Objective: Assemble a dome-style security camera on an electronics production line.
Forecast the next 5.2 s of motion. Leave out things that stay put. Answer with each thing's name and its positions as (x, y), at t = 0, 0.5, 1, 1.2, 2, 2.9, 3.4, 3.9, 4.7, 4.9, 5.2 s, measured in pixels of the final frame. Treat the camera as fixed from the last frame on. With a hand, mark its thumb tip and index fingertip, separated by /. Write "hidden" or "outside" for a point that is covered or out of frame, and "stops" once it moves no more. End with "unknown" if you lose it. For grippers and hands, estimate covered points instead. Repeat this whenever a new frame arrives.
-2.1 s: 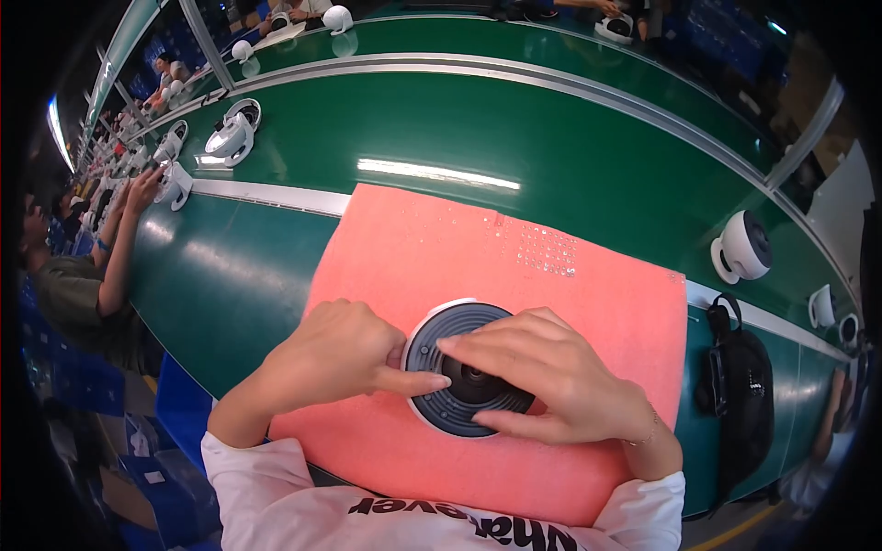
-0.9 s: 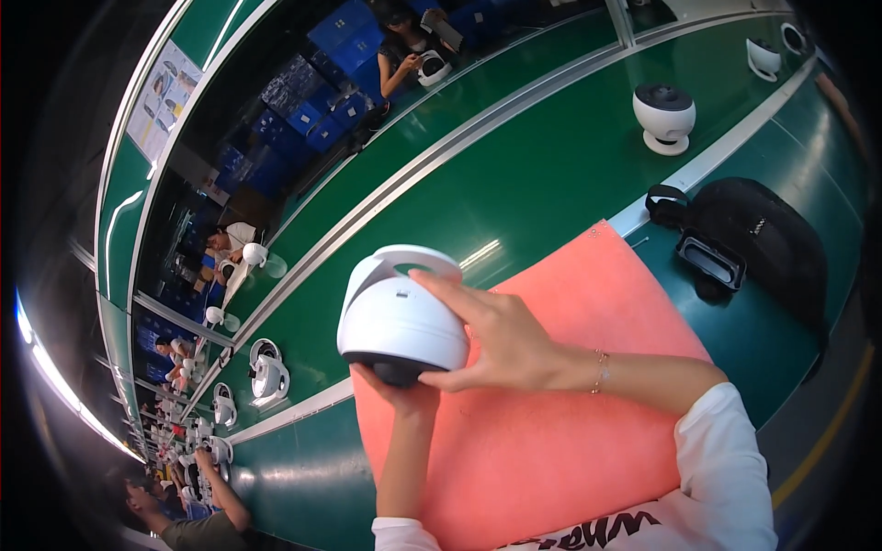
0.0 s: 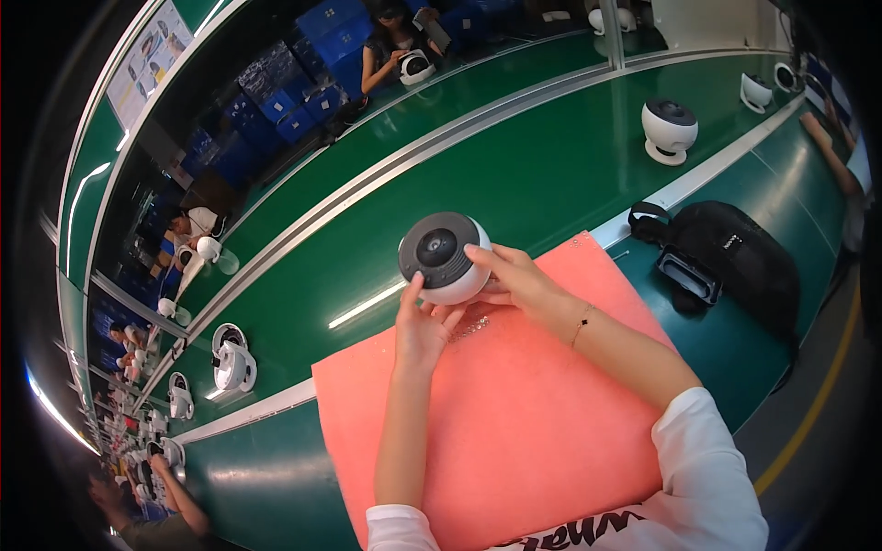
white dome camera with black face: (445, 258) (460, 231) (506, 213) (566, 226) stops
white dome camera with black face: (233, 361) (233, 361) (233, 361) (233, 361) (233, 361) (233, 361) (233, 361) (233, 361) (257, 360) (260, 351) (249, 350)
left hand: (415, 273)/(428, 268) (451, 284)/(449, 276) (604, 372)/(604, 344) (670, 438)/(672, 406) outside (200, 493)/(202, 480) (179, 495)/(165, 477) (262, 539)/(248, 533) (256, 358)/(268, 350) (243, 353)/(257, 345) (225, 357)/(238, 348)
right hand: (469, 251)/(467, 254) (501, 211)/(498, 224) (550, 205)/(532, 220) (543, 205)/(524, 214) (539, 199)/(532, 204) (521, 222)/(527, 219) (481, 246)/(503, 230) (483, 257)/(504, 239) (439, 299)/(428, 301) (432, 302)/(418, 306) (408, 314)/(402, 308)

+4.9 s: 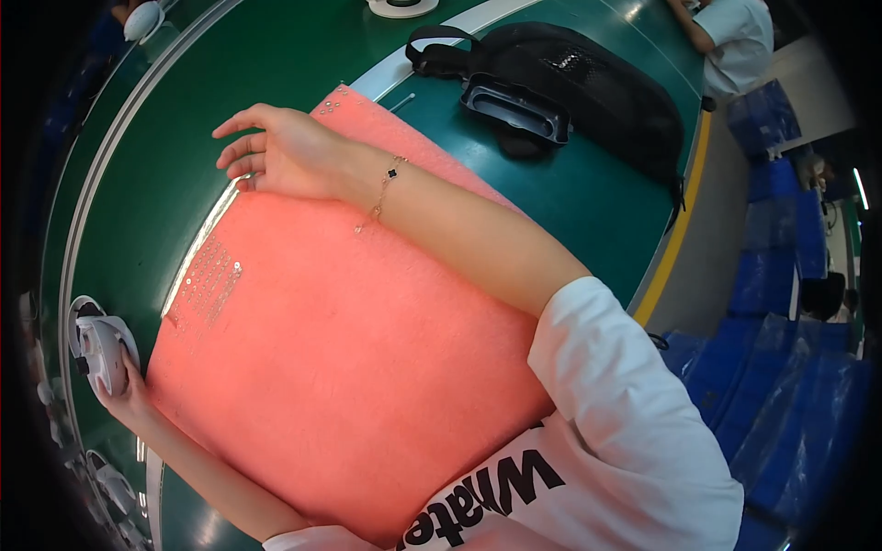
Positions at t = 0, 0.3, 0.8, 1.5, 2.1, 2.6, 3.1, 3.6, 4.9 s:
white dome camera with black face: (103, 350) (91, 351) (116, 336) (146, 404) (163, 444) (161, 463) (162, 466) (163, 466) outside
left hand: (96, 369)/(103, 352) (81, 385)/(87, 366) (71, 378)/(90, 335) (102, 377)/(115, 370) (224, 463)/(138, 461) (255, 457)/(198, 457) (251, 460)/(204, 462) (254, 467)/(200, 460) (251, 513)/(206, 483)
right hand: (238, 121)/(222, 140) (213, 151)/(204, 157) (258, 245)/(188, 278) (259, 274)/(235, 296) (259, 381)/(217, 337) (250, 421)/(202, 362) (243, 411)/(191, 387) (255, 429)/(170, 382) outside

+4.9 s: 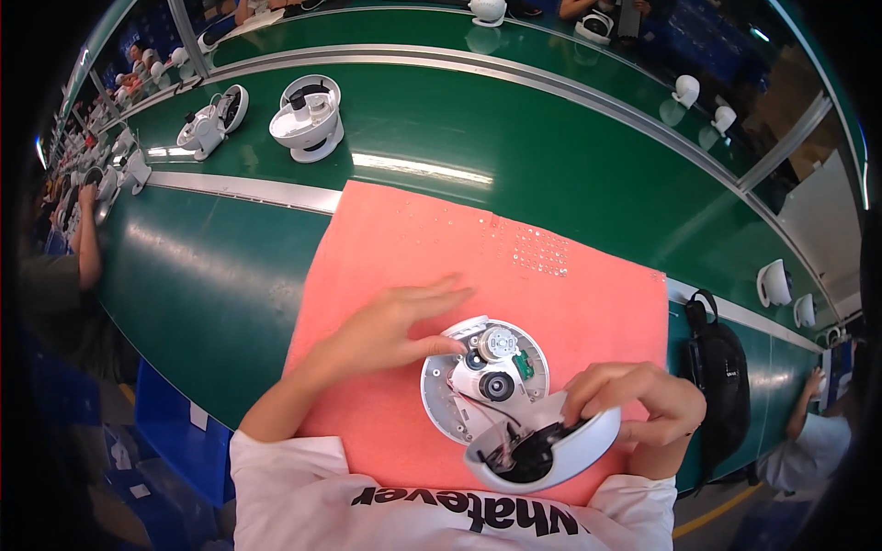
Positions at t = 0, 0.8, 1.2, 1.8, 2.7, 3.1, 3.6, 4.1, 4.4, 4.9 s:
white dome camera with black face: (489, 386) (446, 386) (428, 377) (402, 374) (320, 365) (257, 356) (191, 325) (146, 287) (128, 264) (147, 143)
left hand: (449, 349)/(474, 297) (418, 422)/(386, 378) (401, 405)/(351, 383) (376, 401)/(336, 377) (351, 390)/(371, 326) (350, 410)/(359, 300) (326, 343)/(362, 313) (292, 366)/(313, 270) (282, 369)/(279, 239) (211, 157)/(287, 131)
right hand: (599, 444)/(582, 412) (507, 381)/(516, 350) (483, 334)/(500, 339) (428, 424)/(382, 391) (389, 333)/(406, 314) (374, 350)/(407, 297) (344, 416)/(340, 252) (304, 370)/(361, 218) (288, 352)/(344, 231) (236, 232)/(331, 110)

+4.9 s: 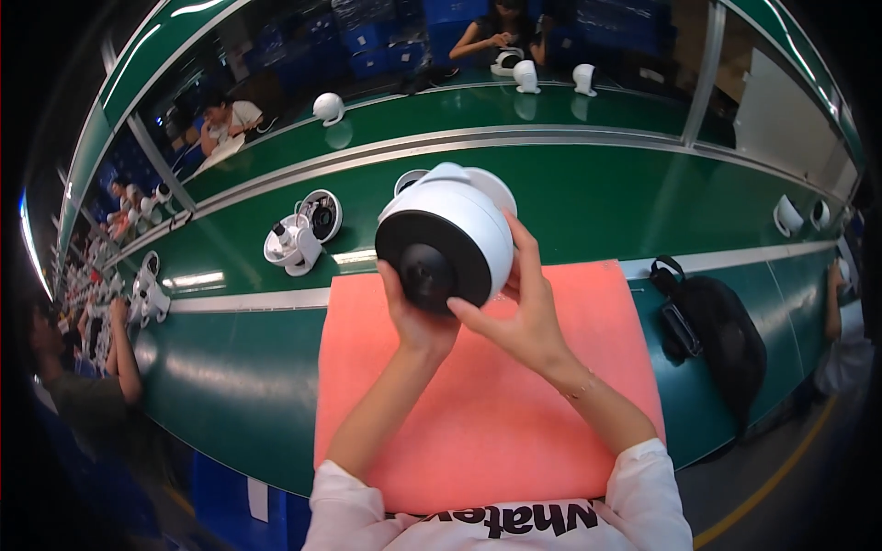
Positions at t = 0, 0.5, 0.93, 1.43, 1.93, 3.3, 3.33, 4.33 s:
white dome camera with black face: (444, 245) (466, 212) (567, 206) (576, 213) stops
white dome camera with black face: (409, 183) (409, 183) (409, 183) (463, 202) (382, 252) (288, 377) (286, 377) (242, 376)
left hand: (378, 266)/(419, 235) (426, 221)/(448, 215) (441, 247)/(431, 242) (487, 228)/(466, 235) (366, 231)/(387, 235) (353, 435)/(342, 396) (344, 432)/(336, 400) (307, 417)/(293, 412)
right hand: (455, 314)/(503, 214) (490, 252)/(517, 217) (589, 224)/(594, 232) (573, 243)/(571, 236) (521, 273)/(526, 219) (410, 388)/(416, 365) (405, 394)/(414, 370) (344, 366)/(382, 386)

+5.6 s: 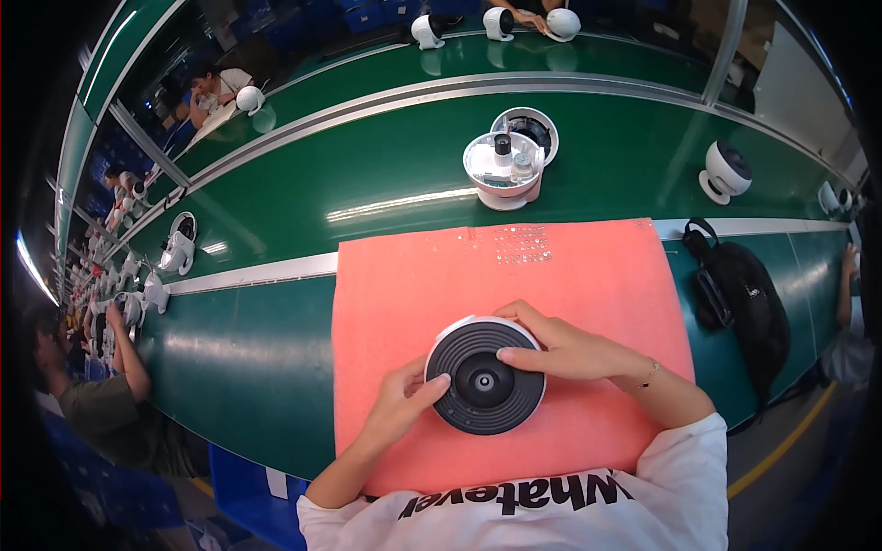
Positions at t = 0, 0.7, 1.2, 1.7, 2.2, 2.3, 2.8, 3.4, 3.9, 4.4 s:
white dome camera with black face: (485, 375) (286, 225) (389, 179) (347, 183) (337, 184) stops
white dome camera with black face: (506, 163) (506, 163) (506, 163) (534, 161) (393, 202) (389, 242) (409, 308) (378, 310) (406, 307) (408, 308)
left hand: (448, 382)/(443, 346) (277, 241)/(314, 204) (341, 180)/(375, 170) (340, 187)/(351, 193) (313, 250)/(347, 233) (313, 282)/(343, 267) (313, 347)/(362, 324) (297, 359)/(346, 335) (395, 418)/(390, 371) (409, 418)/(390, 382)
right hand: (500, 357)/(494, 323) (362, 275)/(396, 165) (401, 202)/(430, 158) (520, 180)/(543, 183) (447, 199)/(434, 183) (436, 223)/(419, 214) (417, 258)/(419, 247) (334, 413)/(294, 388) (449, 420)/(446, 350) (450, 408)/(446, 362)

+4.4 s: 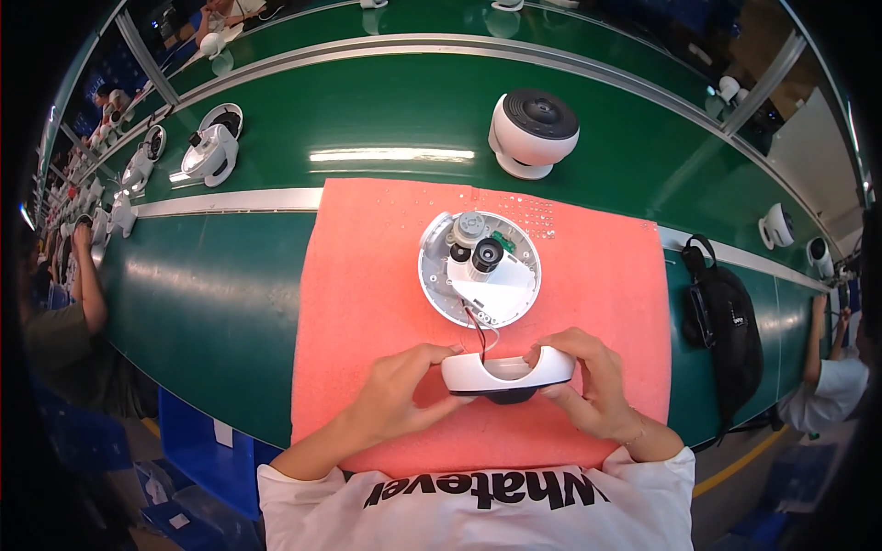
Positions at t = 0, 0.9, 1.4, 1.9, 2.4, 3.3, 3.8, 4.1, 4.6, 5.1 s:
white dome camera with black face: (481, 274) (473, 274) (475, 278) (490, 314) (432, 266) (353, 263) (307, 265) (284, 262) (258, 262) (225, 261)
left hand: (467, 401)/(453, 360) (466, 402)/(451, 370) (456, 400)/(435, 357) (429, 351)/(419, 310) (399, 304)/(401, 284) (344, 278)/(310, 302) (320, 286)/(290, 306) (303, 281)/(275, 304) (282, 281)/(253, 299) (257, 295)/(265, 230)
right hand: (535, 394)/(543, 344) (512, 393)/(541, 343) (527, 399)/(530, 324) (519, 362)/(525, 264) (485, 264)/(447, 172) (393, 205)/(432, 222) (339, 294)/(321, 265) (316, 281)/(305, 234) (289, 265)/(289, 208) (246, 267)/(289, 203)

